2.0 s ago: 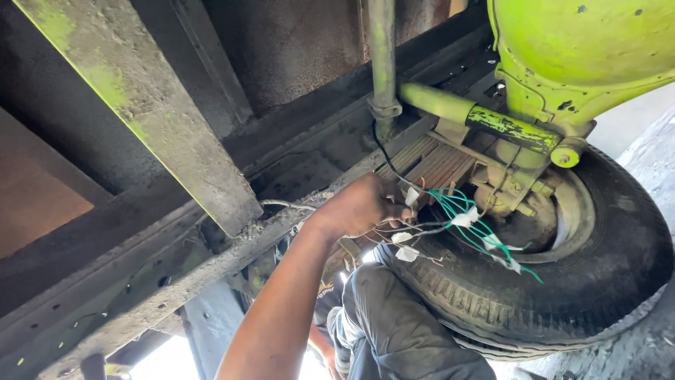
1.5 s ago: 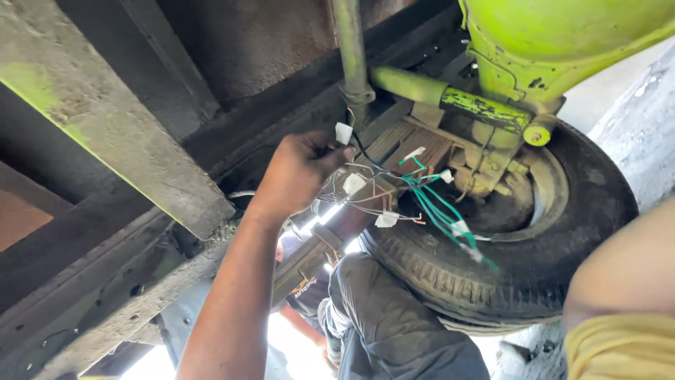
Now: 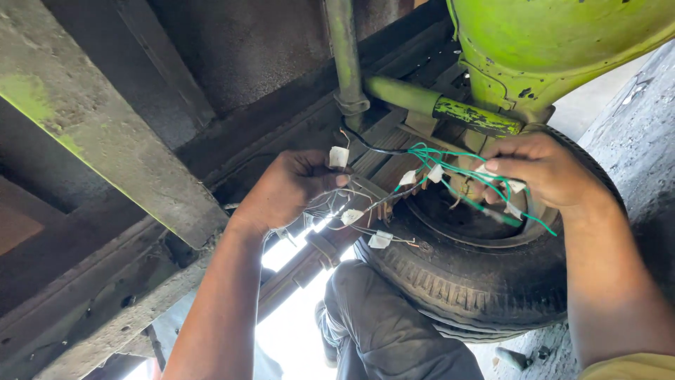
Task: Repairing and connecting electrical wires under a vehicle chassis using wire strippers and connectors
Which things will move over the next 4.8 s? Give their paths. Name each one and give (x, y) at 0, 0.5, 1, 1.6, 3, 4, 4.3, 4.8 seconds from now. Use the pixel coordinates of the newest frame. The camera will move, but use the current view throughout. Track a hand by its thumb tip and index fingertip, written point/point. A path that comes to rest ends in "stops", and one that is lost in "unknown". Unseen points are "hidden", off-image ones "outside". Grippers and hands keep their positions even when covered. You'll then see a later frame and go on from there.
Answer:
green wire bundle with white labels: (469, 177) (468, 180) (465, 182) (464, 180) (448, 182) stops
grey and brown wire bundle with white labels: (340, 206) (340, 210) (340, 212) (341, 212) (341, 218) (354, 221) (353, 221) (348, 222)
left hand: (343, 184)/(348, 180) (348, 192)/(350, 194) (347, 196)/(351, 193) (350, 194)/(350, 194) (311, 211)/(309, 206) (357, 235)/(350, 252) (349, 231)/(348, 248) (345, 226)/(350, 241)
right hand: (492, 171)/(480, 171) (487, 171)/(472, 171) (492, 189)/(475, 176) (484, 190)/(465, 170) (492, 158)/(492, 154) (492, 163)/(490, 154) stops

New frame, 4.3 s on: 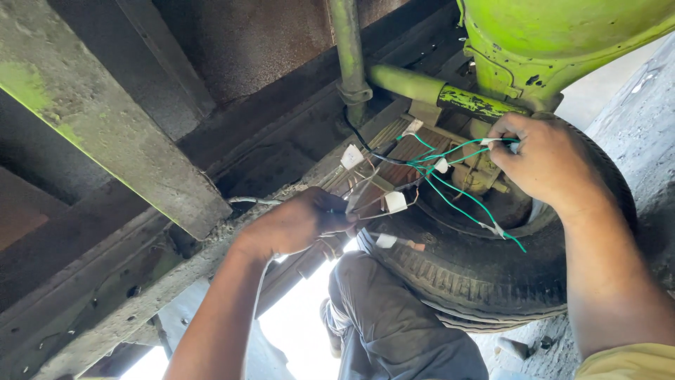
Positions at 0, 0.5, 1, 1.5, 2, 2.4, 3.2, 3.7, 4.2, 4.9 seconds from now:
green wire bundle with white labels: (456, 171) (456, 170) (455, 171) (459, 162) (451, 157) (444, 164) (422, 189) (423, 206) (412, 178) (418, 204)
grey and brown wire bundle with white labels: (356, 209) (351, 210) (355, 209) (327, 202) (309, 177) (306, 174) (308, 174) (323, 181) (322, 185) (332, 194)
left hand: (353, 219)/(351, 236) (348, 214)/(354, 229) (348, 227)/(350, 235) (307, 210)/(302, 219) (277, 167)/(271, 183) (273, 163)/(270, 173) (282, 147)/(284, 173) (310, 146)/(315, 169) (307, 147)/(310, 174) (318, 163)/(318, 189)
right hand: (498, 151)/(497, 144) (500, 152)/(496, 143) (499, 154)/(498, 145) (491, 149)/(491, 132) (486, 145)/(487, 133) (484, 144)/(492, 132) (430, 179)/(436, 167) (388, 189)/(388, 179) (393, 175)/(423, 170) (431, 190)/(391, 143)

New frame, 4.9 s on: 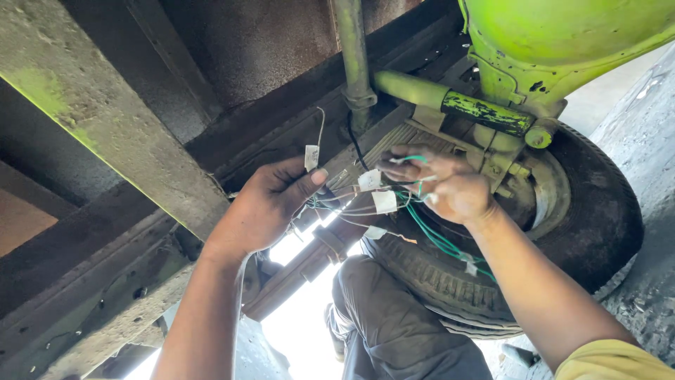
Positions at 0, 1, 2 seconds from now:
green wire bundle with white labels: (424, 211) (447, 172) (451, 170)
grey and brown wire bundle with white labels: (340, 201) (360, 187) (369, 216)
left hand: (327, 170)/(326, 196) (346, 176)/(348, 166) (341, 238)/(361, 206)
right hand: (436, 198)/(398, 152) (453, 147)/(453, 136) (475, 136)/(461, 123)

